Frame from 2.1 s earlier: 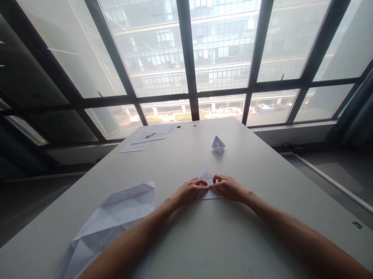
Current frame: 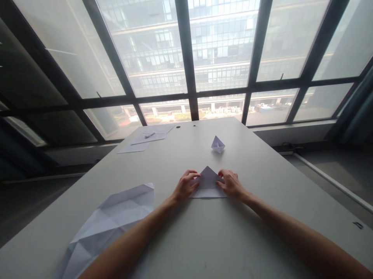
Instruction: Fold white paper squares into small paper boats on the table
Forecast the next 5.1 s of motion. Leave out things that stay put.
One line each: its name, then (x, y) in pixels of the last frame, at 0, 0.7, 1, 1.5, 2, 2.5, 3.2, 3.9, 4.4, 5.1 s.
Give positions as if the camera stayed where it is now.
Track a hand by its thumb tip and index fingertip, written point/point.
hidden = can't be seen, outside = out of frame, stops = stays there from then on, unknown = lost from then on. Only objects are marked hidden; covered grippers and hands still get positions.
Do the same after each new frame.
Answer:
white folded origami paper: (208, 183) (207, 179) (206, 174) (207, 176) (207, 177) (207, 179) (208, 178) (209, 181) (209, 180) (207, 177)
left hand: (199, 183)/(202, 177) (199, 180)/(196, 174) (194, 174)/(192, 175) (195, 175)/(194, 175) (195, 177)/(196, 178) (194, 181)/(199, 173) (197, 187)/(209, 187) (203, 188)/(208, 190) (203, 188)/(208, 190) (195, 177)/(192, 170)
right hand: (218, 182)/(218, 177) (219, 176)/(218, 171) (220, 172)/(219, 172) (219, 173)/(218, 174) (218, 176)/(216, 175) (220, 179)/(217, 177) (216, 182)/(212, 181) (217, 184)/(219, 182) (217, 184)/(217, 181) (218, 179)/(218, 177)

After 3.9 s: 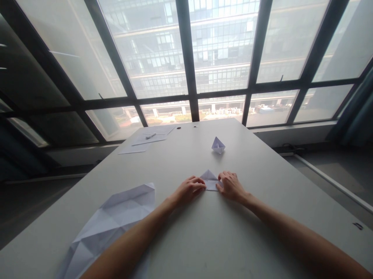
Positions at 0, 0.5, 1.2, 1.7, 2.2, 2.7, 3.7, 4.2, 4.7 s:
left hand: (203, 188)/(208, 190) (203, 189)/(208, 191) (195, 178)/(193, 171) (197, 180)/(196, 177) (197, 181)/(197, 181) (197, 181)/(198, 181) (197, 179)/(198, 175) (195, 177)/(195, 174) (198, 178)/(197, 179)
right hand: (217, 184)/(219, 182) (218, 184)/(218, 181) (218, 179)/(219, 178) (219, 177)/(219, 175) stops

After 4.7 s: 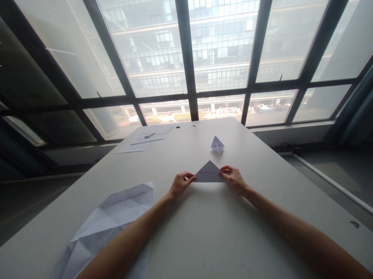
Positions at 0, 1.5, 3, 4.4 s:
white folded origami paper: (209, 174) (206, 170) stops

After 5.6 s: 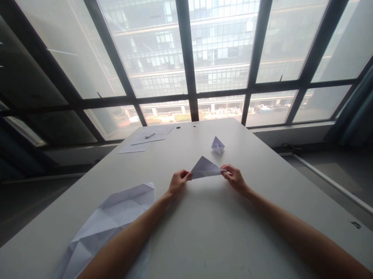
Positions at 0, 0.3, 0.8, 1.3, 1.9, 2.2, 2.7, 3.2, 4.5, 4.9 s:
white folded origami paper: (205, 168) (205, 168) (206, 169) (206, 169) (205, 168) (206, 170) (206, 175) (207, 179) stops
left hand: (192, 174)/(192, 177) (192, 173)/(191, 177) (192, 174)/(192, 177) (193, 174)/(192, 177) (193, 173)/(192, 176) (193, 173)/(192, 176) (194, 177)/(195, 173) (195, 181)/(198, 179) (195, 183)/(204, 178) (194, 184)/(204, 180)
right hand: (221, 171)/(221, 173) (220, 173)/(219, 176) (222, 171)/(220, 168) (224, 168)/(224, 169) (223, 170)/(224, 179) (221, 172)/(218, 170) (223, 178)/(218, 167) (223, 179)/(217, 169) (223, 178)/(221, 168) (217, 182)/(216, 186)

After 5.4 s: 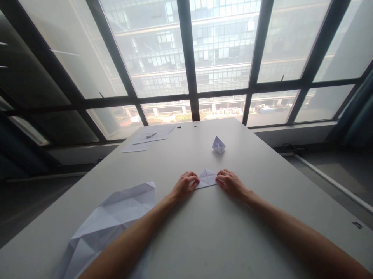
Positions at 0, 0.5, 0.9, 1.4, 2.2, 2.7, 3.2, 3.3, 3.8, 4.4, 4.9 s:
left hand: (197, 182)/(200, 184) (200, 183)/(202, 183) (200, 186)/(201, 183) (201, 187)/(201, 182) (200, 187)/(200, 181) (200, 186)/(200, 182) (200, 185)/(200, 181) (200, 184)/(201, 182) (199, 184)/(200, 180) (197, 182)/(202, 180) (198, 180)/(204, 174)
right hand: (219, 181)/(217, 185) (220, 181)/(218, 184) (219, 181)/(216, 183) (219, 182)/(216, 184) (218, 182)/(215, 184) (218, 182)/(215, 183) (216, 183)/(215, 182) (216, 182)/(215, 183) (215, 180)/(215, 183) (216, 182)/(213, 178) (218, 177)/(215, 170)

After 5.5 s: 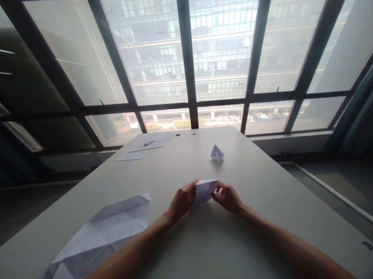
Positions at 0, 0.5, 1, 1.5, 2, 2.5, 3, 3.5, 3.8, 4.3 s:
white folded origami paper: (205, 191) (207, 194) (209, 195) (210, 198) (209, 200) (210, 202) (209, 199) stops
left hand: (197, 188)/(201, 181) (197, 188)/(200, 187) (197, 196)/(205, 188) (206, 207)/(209, 192) (204, 202)/(206, 188) (205, 206)/(209, 190) (205, 205)/(211, 196) (205, 206)/(212, 195) (206, 207)/(210, 203) (207, 210)/(211, 203)
right hand: (213, 193)/(212, 188) (218, 188)/(216, 193) (220, 190)/(212, 189) (218, 193)/(210, 193) (216, 197)/(213, 197) (214, 200)/(208, 195) (213, 200)/(210, 194) (214, 200)/(207, 193) (214, 200)/(209, 198) (215, 199)/(211, 199)

